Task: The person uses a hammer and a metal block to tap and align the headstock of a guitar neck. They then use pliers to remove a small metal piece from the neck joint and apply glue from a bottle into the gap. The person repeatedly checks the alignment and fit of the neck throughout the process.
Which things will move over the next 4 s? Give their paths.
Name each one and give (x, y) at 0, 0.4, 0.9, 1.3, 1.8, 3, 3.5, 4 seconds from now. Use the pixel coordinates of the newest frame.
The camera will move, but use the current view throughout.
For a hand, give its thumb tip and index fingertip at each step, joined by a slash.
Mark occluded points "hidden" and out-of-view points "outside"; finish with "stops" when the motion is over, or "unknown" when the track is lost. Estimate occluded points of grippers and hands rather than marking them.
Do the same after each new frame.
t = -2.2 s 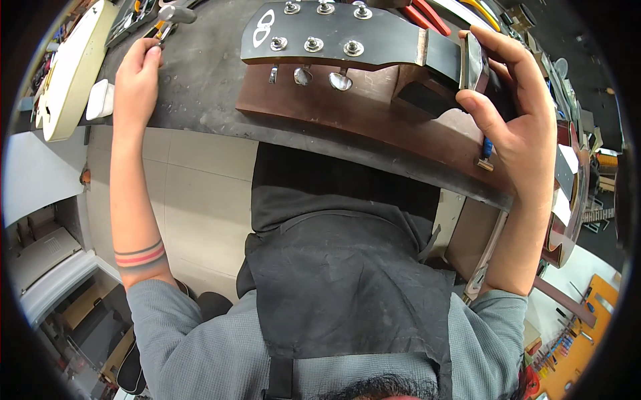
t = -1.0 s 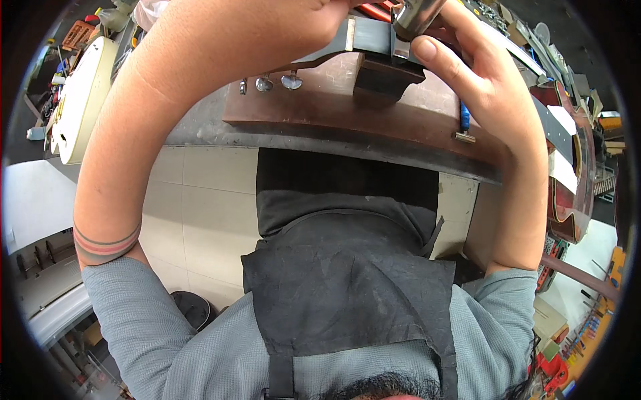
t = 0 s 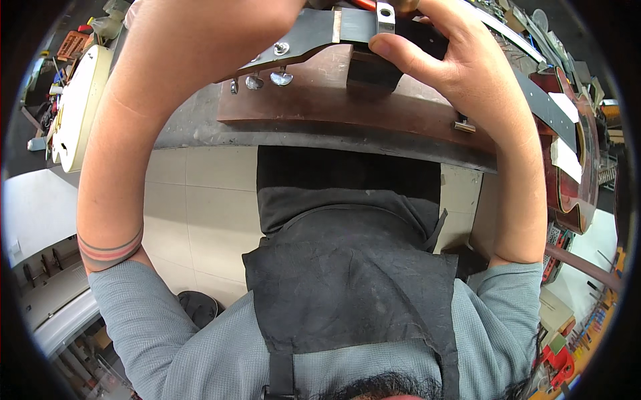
small hammer with black handle: (404, 5) (346, 28) (280, 67) (241, 99) hidden hidden hidden hidden
metal block with hole: (386, 20) (389, 20) (390, 16) hidden hidden (392, 36) (383, 36) (385, 36)
left hand: outside outside outside outside/(335, 8) outside outside outside outside
right hand: (381, 41)/(377, 0) (386, 49)/(391, 1) (385, 43)/outside (382, 29)/outside (381, 31)/(388, 10) (390, 25)/(388, 5) (385, 31)/(382, 6) (383, 29)/(385, 6)

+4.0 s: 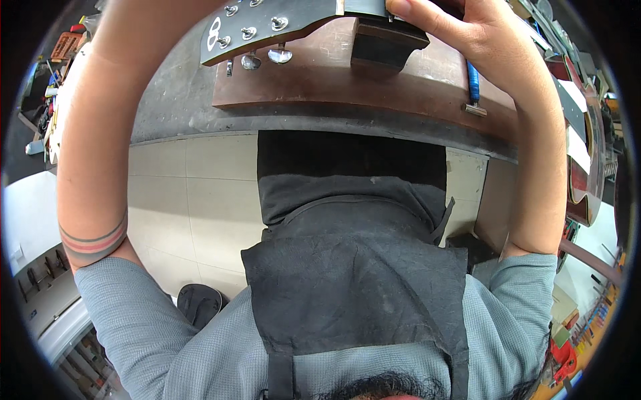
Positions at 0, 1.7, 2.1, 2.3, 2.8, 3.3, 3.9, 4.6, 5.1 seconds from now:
small hammer with black handle: hidden hidden hidden (128, 11) (162, 62) (148, 85) stops
metal block with hole: (389, 7) (393, 8) (384, 3) (383, 3) (416, 54) (443, 114) (428, 78) (414, 50) (418, 54)
right hand: outside (393, 5)/outside (378, 6)/outside outside outside (462, 138)/(432, 83) (428, 104)/(419, 81) (428, 77)/(434, 53) (429, 79)/(433, 59)

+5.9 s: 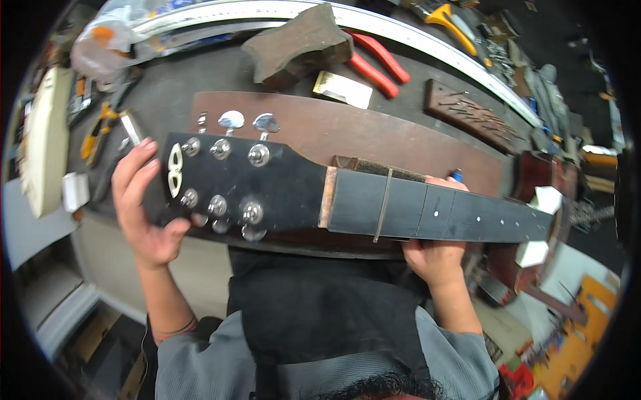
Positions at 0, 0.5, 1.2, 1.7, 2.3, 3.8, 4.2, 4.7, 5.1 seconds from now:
small hammer with black handle: (123, 146) (123, 146) (123, 146) (123, 146) (131, 141) (475, 267) (125, 80) (129, 103) (460, 142)
blue-handled T-shaped tool: (457, 177) (457, 177) (457, 177) (457, 177) (457, 177) (397, 234) (414, 230) (435, 224) (450, 219)
left hand: (195, 229)/(153, 157) (190, 222)/(184, 184) (180, 229)/(189, 196) (191, 220)/(191, 192) (122, 154)/(115, 133) (315, 204)/(574, 213) (391, 305)/(511, 311) (392, 323)/(508, 334) (389, 141)/(534, 44)
right hand: (406, 219)/(411, 187) (402, 221)/(423, 186) (417, 203)/(416, 181) (425, 220)/(426, 193) (467, 243)/(472, 237) (411, 233)/(410, 215) (421, 235)/(423, 207) (403, 244)/(400, 219) (430, 224)/(449, 193)

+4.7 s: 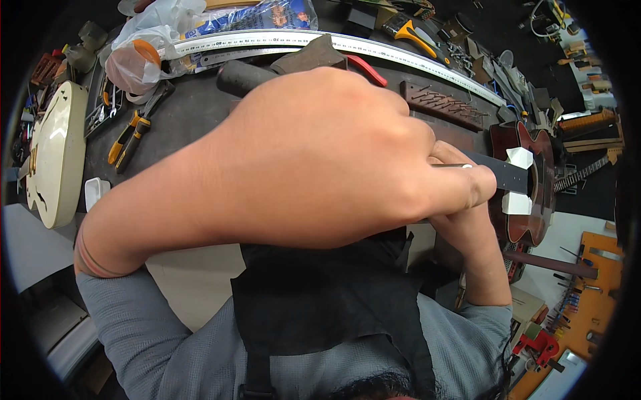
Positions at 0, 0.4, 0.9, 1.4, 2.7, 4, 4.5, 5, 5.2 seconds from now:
small hammer with black handle: (245, 78) (418, 96) (277, 33) hidden hidden hidden (294, 19) (174, 125) (187, 155)
blue-handled T-shaped tool: (423, 161) (432, 157) hidden hidden hidden hidden hidden (436, 235) (434, 190)
left hand: (412, 189)/(481, 179) (387, 97)/(442, 46) (432, 120)/(496, 87) (426, 129)/(487, 104) (420, 124)/(467, 105) (408, 114)/(444, 102) (418, 93)/(465, 87) (160, 141)/(173, 102) (177, 168)/(184, 146)
right hand: (406, 188)/(400, 166) (421, 172)/(429, 146) (408, 196)/(411, 160) (405, 192)/(402, 154) (410, 186)/(414, 155) (408, 187)/(418, 133) (402, 183)/(414, 144) (430, 247)/(430, 221) (438, 198)/(441, 185)

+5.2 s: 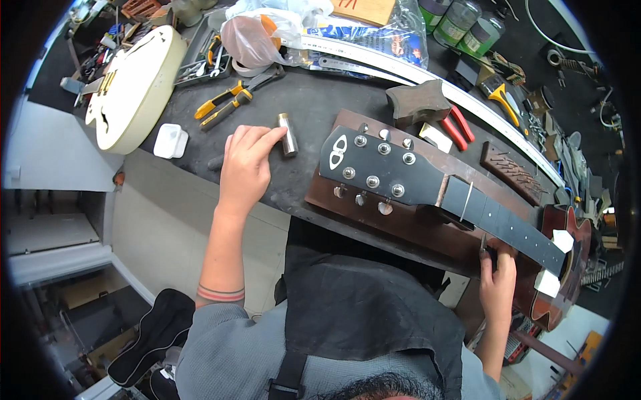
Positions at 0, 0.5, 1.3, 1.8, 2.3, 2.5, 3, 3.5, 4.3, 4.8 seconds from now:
blue-handled T-shaped tool: (485, 247) (484, 235) (482, 216) (502, 222) (506, 222) (504, 225) stops
left hand: (266, 148)/(281, 131) (319, 129)/(332, 107) (421, 228)/(442, 172) (423, 236)/(450, 143) (420, 231)/(445, 174) (413, 228)/(433, 174) (426, 226)/(448, 170) (409, 213)/(422, 171) (231, 152)/(214, 135) (238, 153)/(220, 133)
right hand: (485, 255)/(491, 244) (487, 246)/(493, 233) (468, 264)/(481, 243) (477, 253)/(493, 231) (477, 251)/(496, 230) (476, 253)/(491, 233) (498, 338)/(494, 320) (581, 269)/(579, 261) (554, 218)/(562, 200) (546, 139)/(548, 138)

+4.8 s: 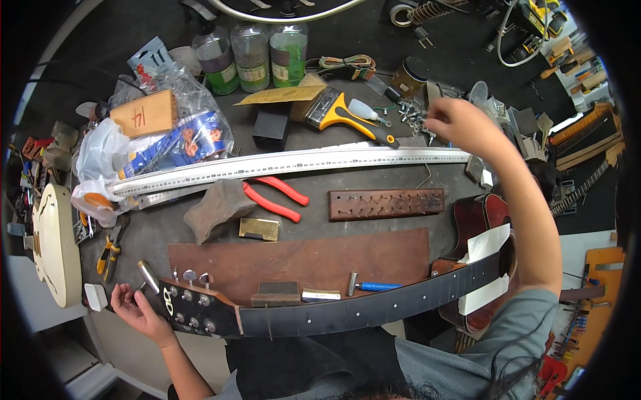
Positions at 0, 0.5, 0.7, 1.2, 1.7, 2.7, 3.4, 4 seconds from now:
small white glue bottle: (364, 110) (373, 98) (406, 91) (271, 392) (211, 335) (236, 344) (241, 344) (243, 343)
left hand: (134, 295)/(117, 285) (135, 294)/(113, 288) (123, 309)/(99, 301) (286, 398)/(283, 369) (224, 352)/(189, 330) (258, 354)/(218, 338) (259, 355)/(226, 336) (259, 353)/(228, 336)
right hand: (431, 125)/(435, 119) (399, 95)/(403, 89) (456, 88)/(467, 84) (324, 397)/(309, 398) (336, 334)/(327, 337) (336, 321)/(327, 323) stops

